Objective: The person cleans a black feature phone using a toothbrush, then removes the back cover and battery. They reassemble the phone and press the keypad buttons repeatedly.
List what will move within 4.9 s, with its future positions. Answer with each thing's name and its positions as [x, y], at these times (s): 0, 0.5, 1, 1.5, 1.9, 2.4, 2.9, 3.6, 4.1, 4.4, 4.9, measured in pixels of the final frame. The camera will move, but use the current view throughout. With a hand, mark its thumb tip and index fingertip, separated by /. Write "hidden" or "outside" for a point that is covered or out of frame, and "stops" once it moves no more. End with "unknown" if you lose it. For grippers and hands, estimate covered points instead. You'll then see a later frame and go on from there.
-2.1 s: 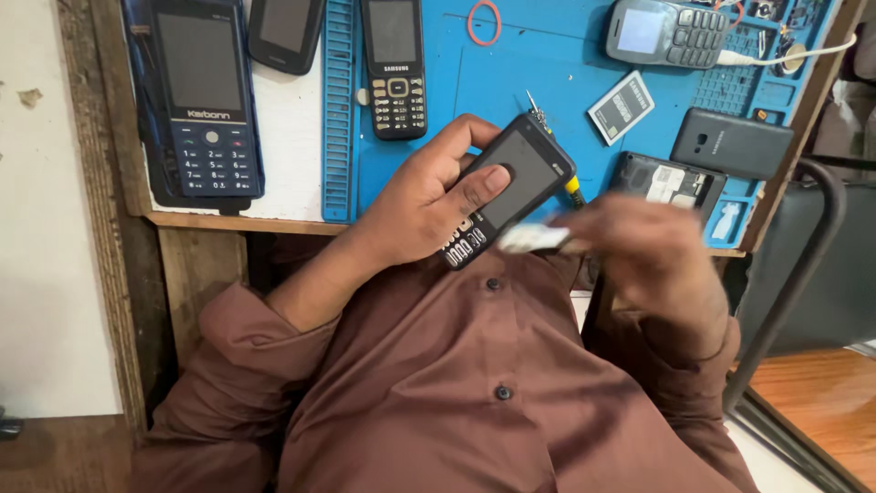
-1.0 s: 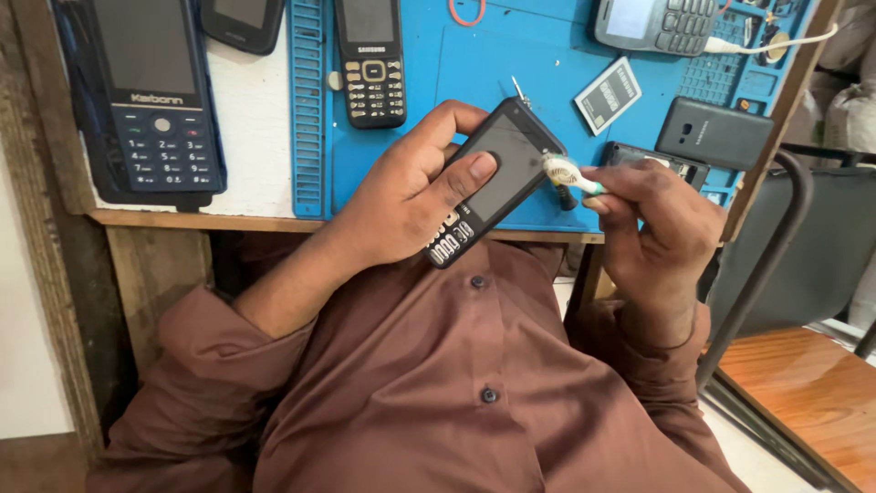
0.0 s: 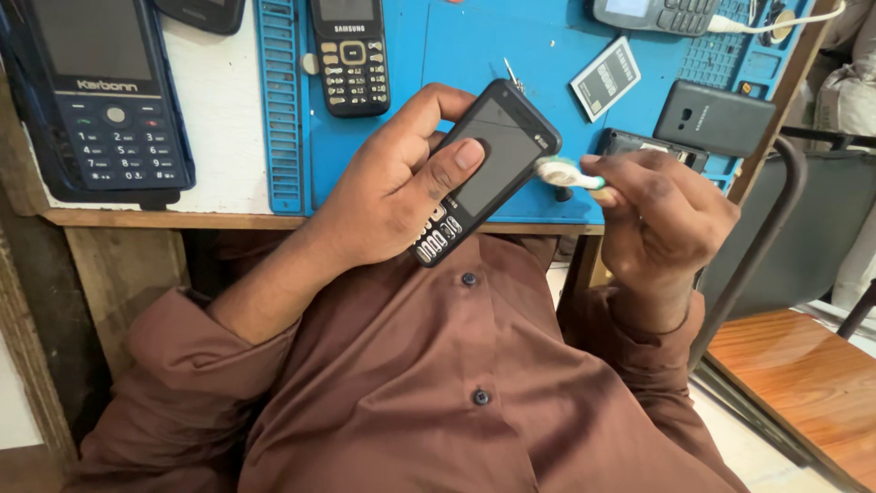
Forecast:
black Samsung feature phone with white keys: [486, 173] [482, 170] [484, 169] [482, 170] [487, 169] [477, 152] [474, 134] [498, 104] [515, 114] [500, 122] [505, 129]
green and white toothbrush: [600, 182] [570, 202] [614, 170] [592, 186] [562, 210] [635, 112] [614, 75] [608, 51] stops
yellow and black screwdriver: [517, 84] [517, 84] [517, 84] [517, 84] [517, 84] [517, 84] [517, 84] [517, 84] [517, 84] [570, 133] [605, 119]
left hand: [475, 150]/[488, 129] [471, 144]/[486, 120] [474, 142]/[485, 126] [472, 145]/[485, 121] [477, 142]/[488, 119] [465, 122]/[473, 101] [471, 113]/[478, 66] [479, 144]/[483, 34] [499, 169]/[489, 20] [500, 166]/[469, 9] [509, 165]/[480, 21]
right hand: [598, 166]/[601, 154] [579, 182]/[571, 173] [616, 153]/[619, 141] [591, 170]/[591, 157] [580, 189]/[587, 190] [639, 116]/[656, 83] [652, 99]/[650, 81] [503, 206]/[561, 136] [505, 230]/[563, 144] [552, 159]/[588, 119] [585, 129]/[607, 123]

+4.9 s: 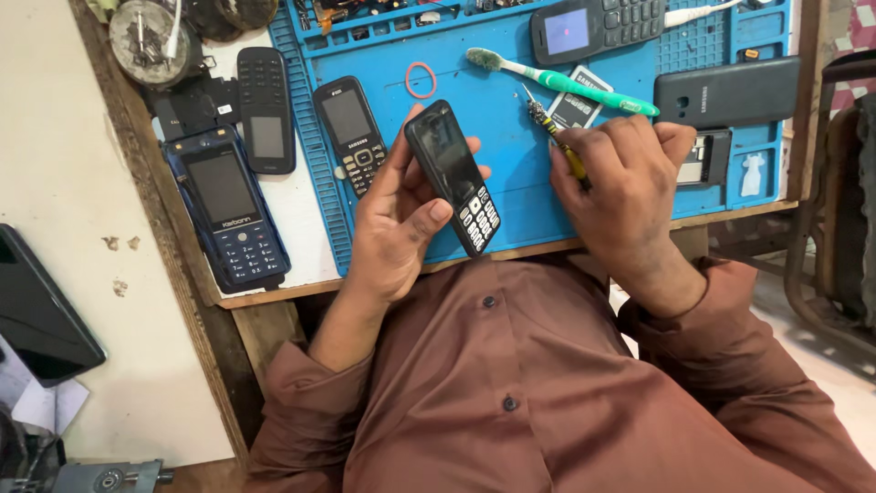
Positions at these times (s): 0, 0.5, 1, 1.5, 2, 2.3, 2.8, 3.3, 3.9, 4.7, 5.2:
left hand: [449, 206]/[424, 111] [449, 210]/[430, 116] [452, 219]/[430, 126] [429, 191]/[436, 125] [429, 197]/[435, 127] [434, 196]/[434, 128] [450, 216]/[437, 130] [450, 215]/[436, 131] [428, 182]/[453, 129] [433, 181]/[456, 142] [431, 181]/[450, 139]
right hand: [554, 149]/[564, 140] [503, 216]/[507, 184] [493, 260]/[486, 209] [489, 245]/[483, 207] [492, 242]/[485, 208] [494, 242]/[483, 211] [493, 256]/[486, 206] [491, 260]/[486, 208] [492, 233]/[487, 206] [495, 213]/[478, 198] [521, 213]/[487, 205]

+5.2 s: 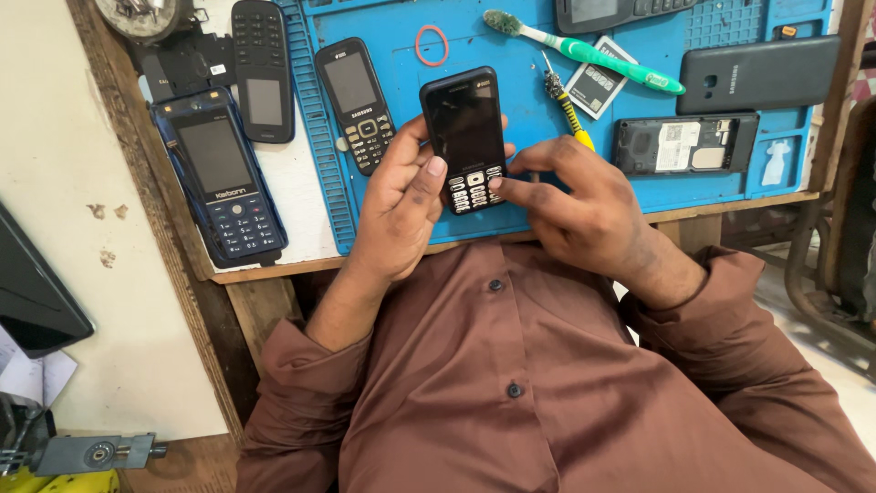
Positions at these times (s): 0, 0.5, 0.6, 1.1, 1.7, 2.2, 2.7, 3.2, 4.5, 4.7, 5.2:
black Samsung feature phone with white keys: [465, 140] [463, 139] [464, 140] [465, 141] [467, 142] [471, 145] [475, 147] [491, 157] [467, 151] [466, 154] [472, 158]
left hand: [440, 156]/[460, 110] [441, 155]/[460, 107] [441, 156]/[460, 108] [442, 156]/[460, 108] [441, 156]/[462, 107] [440, 168]/[454, 120] [443, 167]/[455, 117] [478, 200]/[466, 117] [464, 182]/[440, 92] [469, 184]/[438, 83] [475, 210]/[441, 88]
right hand: [532, 194]/[498, 184] [533, 190]/[499, 181] [531, 191]/[501, 182] [530, 192]/[503, 183] [520, 186]/[513, 155] [490, 224]/[518, 122] [489, 225]/[516, 123] [493, 236]/[517, 126] [518, 210]/[505, 132] [509, 231]/[498, 129] [506, 239]/[499, 130]

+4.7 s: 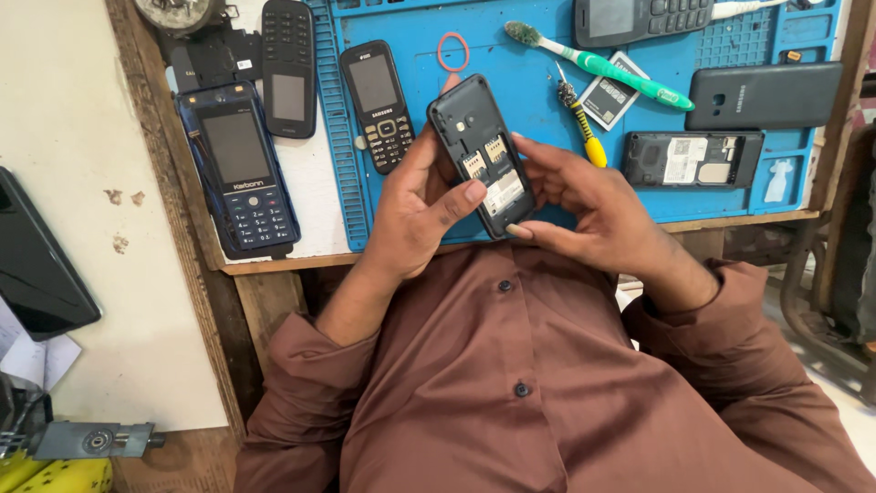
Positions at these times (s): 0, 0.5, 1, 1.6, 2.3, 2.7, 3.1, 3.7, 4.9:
black Samsung feature phone with white keys: [482, 157] [488, 162] [492, 162] [470, 165] [485, 176] [489, 163] [483, 163] [487, 163] [413, 156]
black phone with open back and white label: [693, 160] [693, 160] [693, 160] [693, 160] [693, 163] [699, 180] [571, 183] [558, 148] [545, 139]
left hand: [485, 186]/[457, 88] [490, 210]/[461, 92] [496, 213]/[462, 87] [471, 204]/[435, 91] [492, 203]/[459, 97] [498, 202]/[460, 87] [484, 177]/[466, 100] [474, 172]/[468, 114] [409, 146]/[374, 97]
right hand: [520, 234]/[514, 135] [517, 242]/[515, 136] [515, 248]/[517, 138] [557, 221]/[563, 164] [726, 186]/[757, 128] [718, 194]/[746, 163] [615, 186]/[593, 167] [581, 171]/[572, 128] [568, 200]/[571, 110]

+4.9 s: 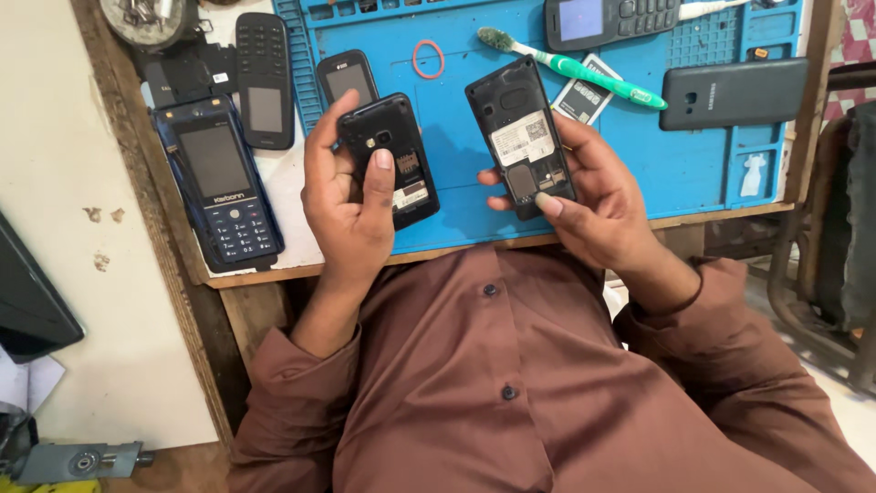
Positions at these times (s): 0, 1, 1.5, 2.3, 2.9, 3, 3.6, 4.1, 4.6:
black phone with open back and white label: [521, 138] [516, 157] [517, 176] [547, 216] [534, 209] [532, 205] [539, 196] stops
right hand: [545, 198]/[543, 109] [554, 194]/[533, 130] [558, 197]/[531, 138] [567, 223]/[551, 189] [553, 218]/[549, 187] [552, 216]/[549, 185] [552, 209]/[527, 188] stops

